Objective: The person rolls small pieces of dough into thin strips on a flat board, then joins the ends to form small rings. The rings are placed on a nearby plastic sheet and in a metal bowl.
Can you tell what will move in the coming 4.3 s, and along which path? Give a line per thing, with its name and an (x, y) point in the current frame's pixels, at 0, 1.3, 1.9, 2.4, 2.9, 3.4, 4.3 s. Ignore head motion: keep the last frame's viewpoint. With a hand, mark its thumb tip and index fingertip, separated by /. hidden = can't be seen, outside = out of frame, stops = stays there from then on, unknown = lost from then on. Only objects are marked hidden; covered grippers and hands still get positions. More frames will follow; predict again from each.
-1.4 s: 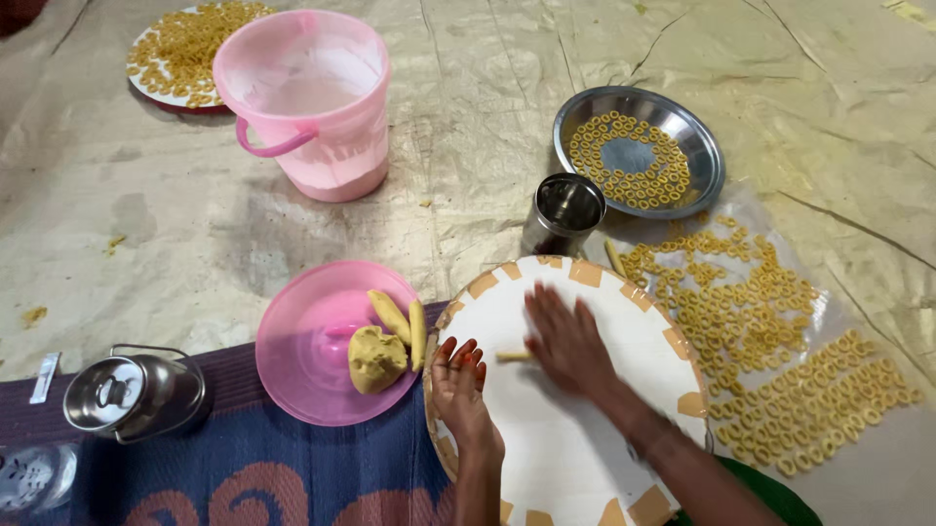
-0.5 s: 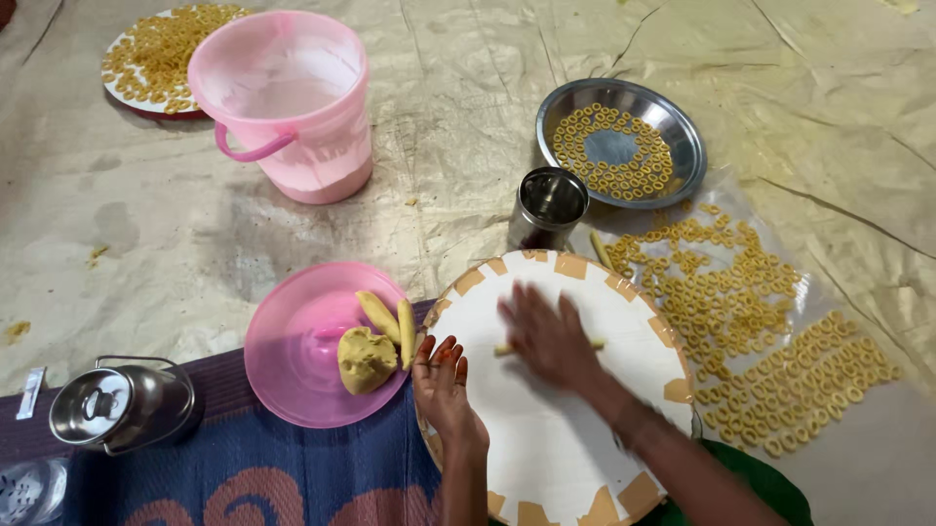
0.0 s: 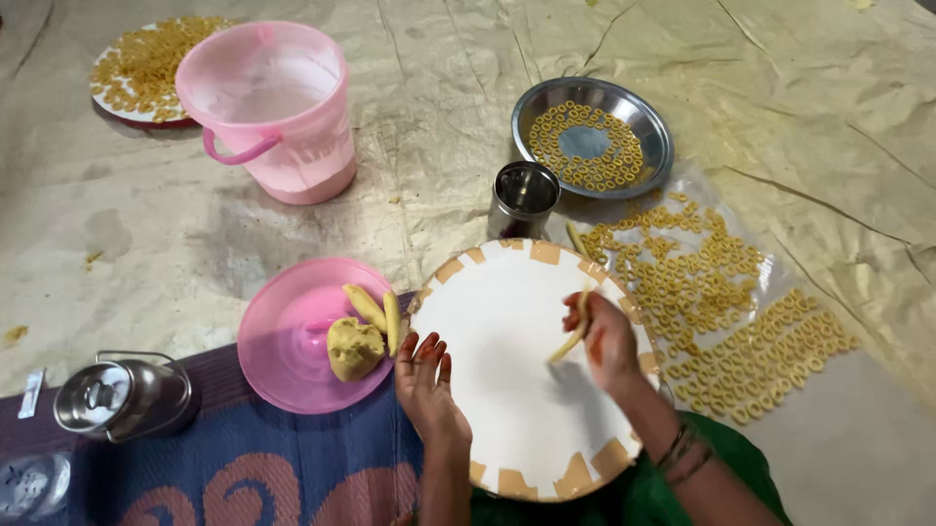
thin yellow dough strip: (575, 335) (535, 355) (509, 342) (495, 351) (479, 360) (488, 383) (504, 426)
left hand: (433, 349)/(415, 335) (406, 343)/(397, 329) (402, 339)/(394, 325) (403, 338)/(395, 325) (397, 337)/(388, 324) (393, 336)/(384, 322) (383, 334)/(376, 322)
right hand: (591, 305)/(577, 310) (496, 401)/(505, 351) (472, 367)/(491, 322) (455, 270)/(463, 234) (452, 416)/(460, 363) (435, 282)/(446, 246) (451, 474)/(455, 411)

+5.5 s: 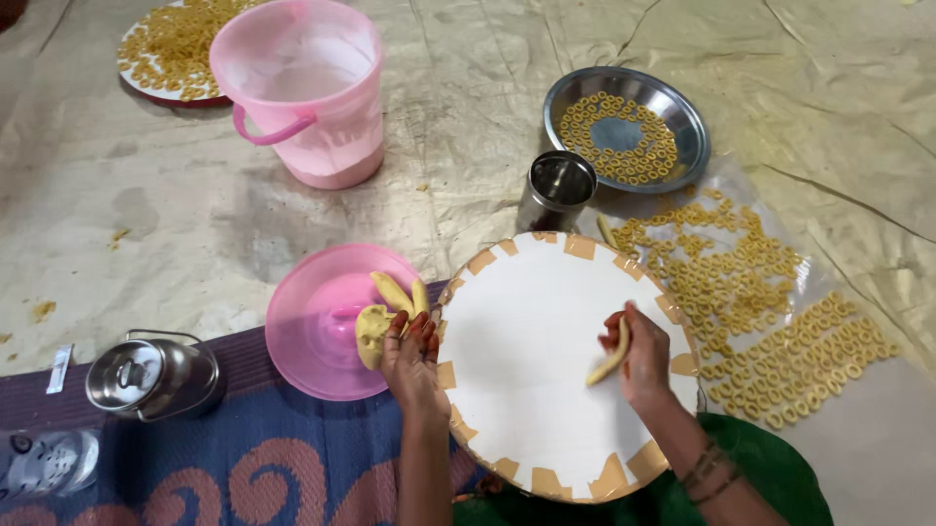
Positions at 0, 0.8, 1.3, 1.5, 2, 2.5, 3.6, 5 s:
thin yellow dough strip: (617, 352) hidden hidden hidden hidden (539, 284) hidden (568, 323)
left hand: (418, 327)/(406, 312) (452, 326)/(438, 309) (457, 328)/(444, 312) (458, 327)/(444, 313) (458, 325)/(447, 312) (459, 327)/(448, 314) (453, 326)/(439, 311) (440, 320)/(431, 307)
right hand: (631, 304)/(613, 320) (513, 272)/(521, 234) (540, 416)/(550, 361) (519, 282)/(529, 244) (532, 347)/(538, 301) (512, 288)/(523, 251) (480, 302)/(486, 263) (559, 365)/(567, 320)

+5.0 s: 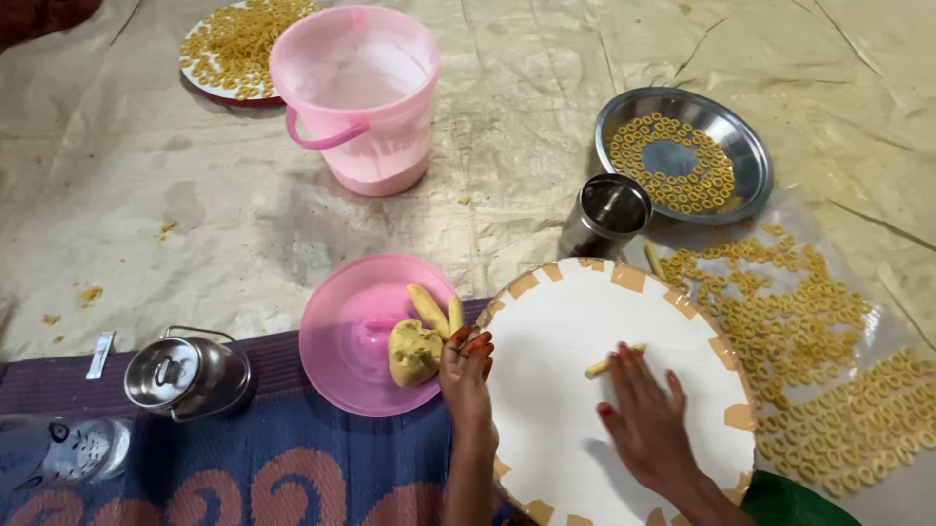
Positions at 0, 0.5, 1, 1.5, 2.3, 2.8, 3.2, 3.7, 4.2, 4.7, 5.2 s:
thin yellow dough strip: (616, 359) (634, 352) (653, 344) (664, 367) (682, 433) (671, 431) (661, 430) (631, 368) (629, 391) (622, 394) (620, 377)
left hand: (480, 344)/(472, 329) (479, 348)/(468, 333) (485, 351)/(475, 332) (491, 351)/(481, 332) stops
right hand: (603, 404)/(615, 356) (591, 291)/(594, 254) (639, 365)/(640, 323) (657, 416)/(657, 375) (647, 490)/(642, 434) (584, 318)/(589, 281) (616, 479)/(613, 423) (564, 334)/(572, 293) (562, 407)/(555, 359) (553, 404)/(550, 355) (545, 372)/(543, 326)

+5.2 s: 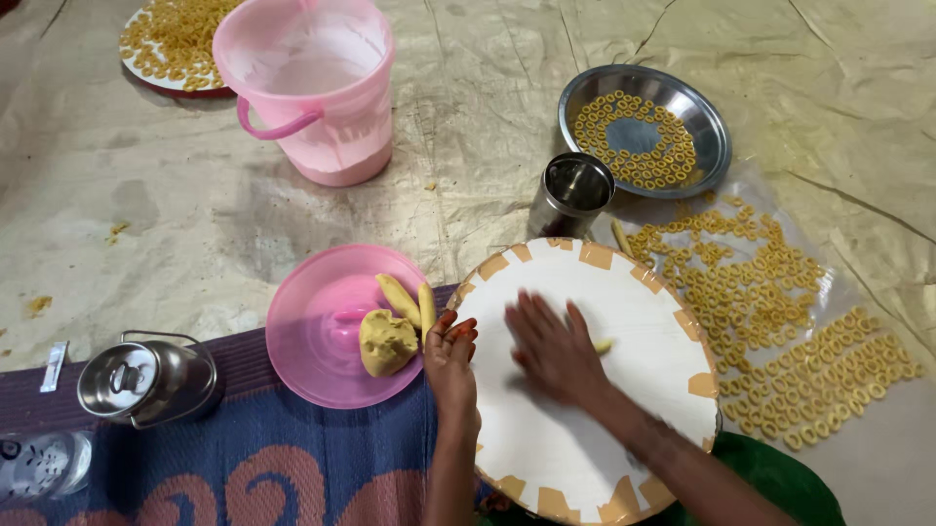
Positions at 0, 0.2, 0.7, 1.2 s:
thin yellow dough strip: (588, 351) (554, 340) (584, 399) (558, 338)
right hand: (515, 351)/(511, 306) (520, 275)/(522, 240) (594, 409)/(592, 358) (540, 284)/(544, 247)

